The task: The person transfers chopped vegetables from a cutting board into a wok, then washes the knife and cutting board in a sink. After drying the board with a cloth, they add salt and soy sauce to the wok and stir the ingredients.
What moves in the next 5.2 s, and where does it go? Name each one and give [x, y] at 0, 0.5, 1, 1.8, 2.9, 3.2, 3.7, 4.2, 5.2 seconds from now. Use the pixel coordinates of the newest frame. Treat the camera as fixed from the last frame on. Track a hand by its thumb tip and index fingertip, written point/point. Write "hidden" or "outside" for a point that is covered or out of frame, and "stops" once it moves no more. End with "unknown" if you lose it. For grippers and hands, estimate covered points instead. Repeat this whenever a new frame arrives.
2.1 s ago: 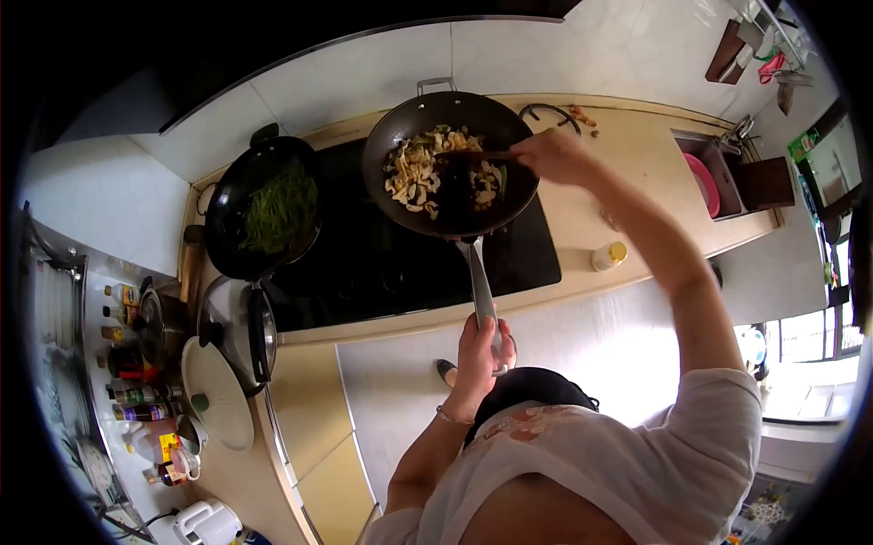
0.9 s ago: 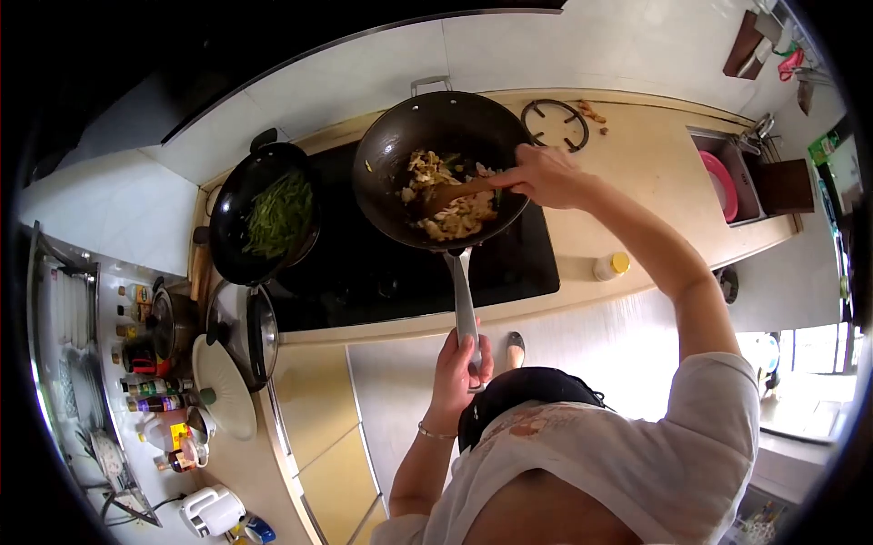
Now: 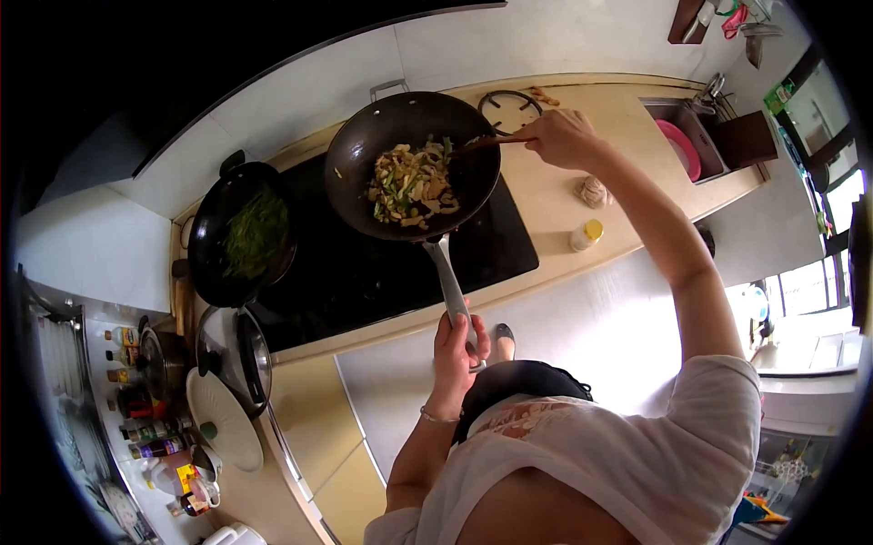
wooden spatula: [494, 142] [503, 171] [511, 174] stops
small glass seasoning jar: [584, 237] [584, 237] [582, 237] [537, 350] [454, 360] [473, 359] [484, 353] [484, 357] [472, 359]
gold jar lid: [593, 230] [593, 230] [588, 255] [563, 340] [511, 337] [532, 333] [540, 322] [537, 327] [526, 330]
left hand: [459, 314]/[468, 303] [456, 316]/[469, 301] [579, 288]/[565, 250] [552, 370]/[535, 325] [471, 387]/[468, 333] [489, 373]/[493, 324] [500, 367]/[503, 321] [498, 371]/[500, 325] [483, 373]/[487, 324]
right hand: [530, 145]/[515, 142] [537, 172]/[531, 163] [584, 237]/[595, 231] [566, 363]/[540, 315] [518, 353]/[498, 318] [540, 346]/[518, 309] [548, 340]/[527, 306] [545, 346]/[522, 311] [535, 347]/[513, 313]

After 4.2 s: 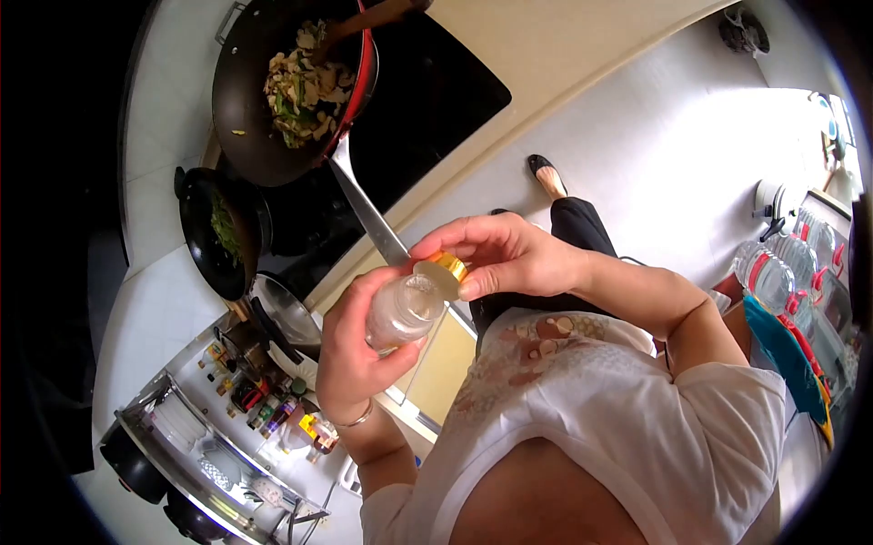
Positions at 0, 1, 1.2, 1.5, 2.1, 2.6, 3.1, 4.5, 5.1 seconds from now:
small glass seasoning jar: [404, 311] [392, 316] [394, 314] [379, 305] [326, 336] [293, 356] [268, 347] [291, 407] [311, 445]
gold jar lid: [441, 275] [425, 282] [428, 280] [422, 268] [228, 124] [232, 101] [246, 346] [283, 393] [306, 434]
left hand: [417, 335]/[397, 274] [401, 338]/[380, 279] [402, 336]/[384, 278] [403, 327]/[375, 268] [360, 359]/[307, 311] [329, 364]/[277, 328] [309, 330]/[258, 291] [310, 399]/[283, 389] [323, 439]/[301, 428]
right hand: [464, 300]/[416, 250] [449, 304]/[402, 258] [451, 299]/[405, 252] [448, 271]/[398, 239] [217, 142]/[216, 120] [240, 118]/[226, 102] [256, 352]/[235, 355] [316, 244]/[296, 238] [261, 328]/[257, 316]

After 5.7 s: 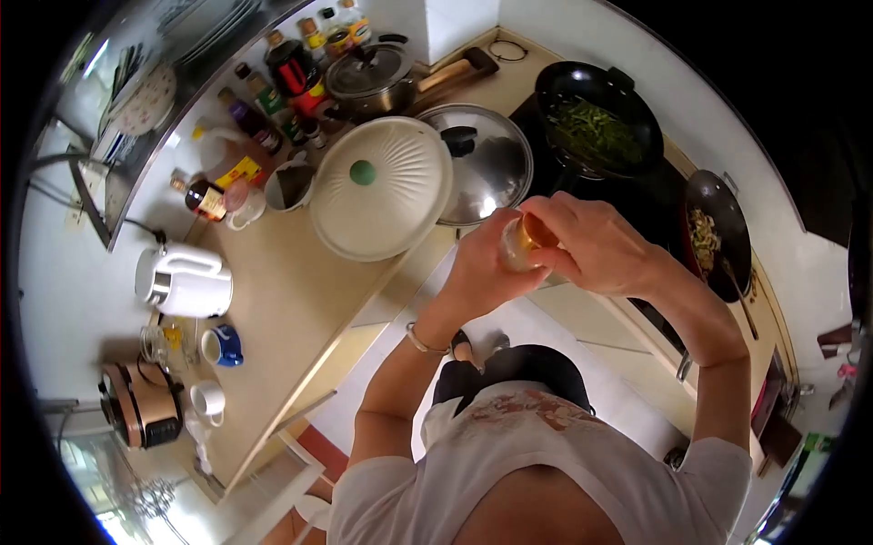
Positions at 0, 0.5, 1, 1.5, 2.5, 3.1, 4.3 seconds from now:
wooden spatula: [738, 293] hidden hidden hidden [735, 289] [727, 260] [720, 256]
small glass seasoning jar: [517, 245] [416, 201] [260, 144] hidden hidden hidden hidden
gold jar lid: [536, 232] [424, 189] [263, 131] hidden hidden hidden hidden
left hand: [542, 268]/[529, 217] [449, 211]/[397, 176] [273, 256]/[244, 243] [271, 275]/[255, 260] [674, 328]/[668, 333] [699, 339]/[694, 346] [698, 342]/[694, 347]
right hand: [541, 262]/[526, 212] [429, 225]/[405, 177] [262, 142]/[261, 129] [264, 158]/[266, 152] [743, 334]/[749, 303] [739, 287]/[736, 281] [733, 279]/[730, 266]

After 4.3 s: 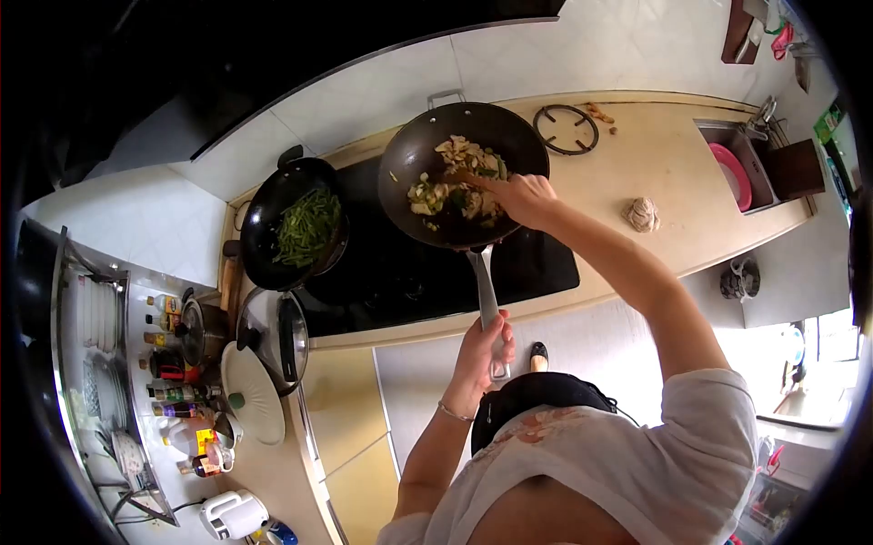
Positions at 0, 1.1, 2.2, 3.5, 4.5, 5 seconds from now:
wooden spatula: [477, 183] [527, 173] [492, 126] [477, 173] [516, 170] [517, 160]
right hand: [501, 194]/[489, 183] [568, 172]/[557, 170] [517, 124]/[508, 123] [500, 186]/[478, 172] [543, 178]/[528, 173] [553, 152]/[554, 154]

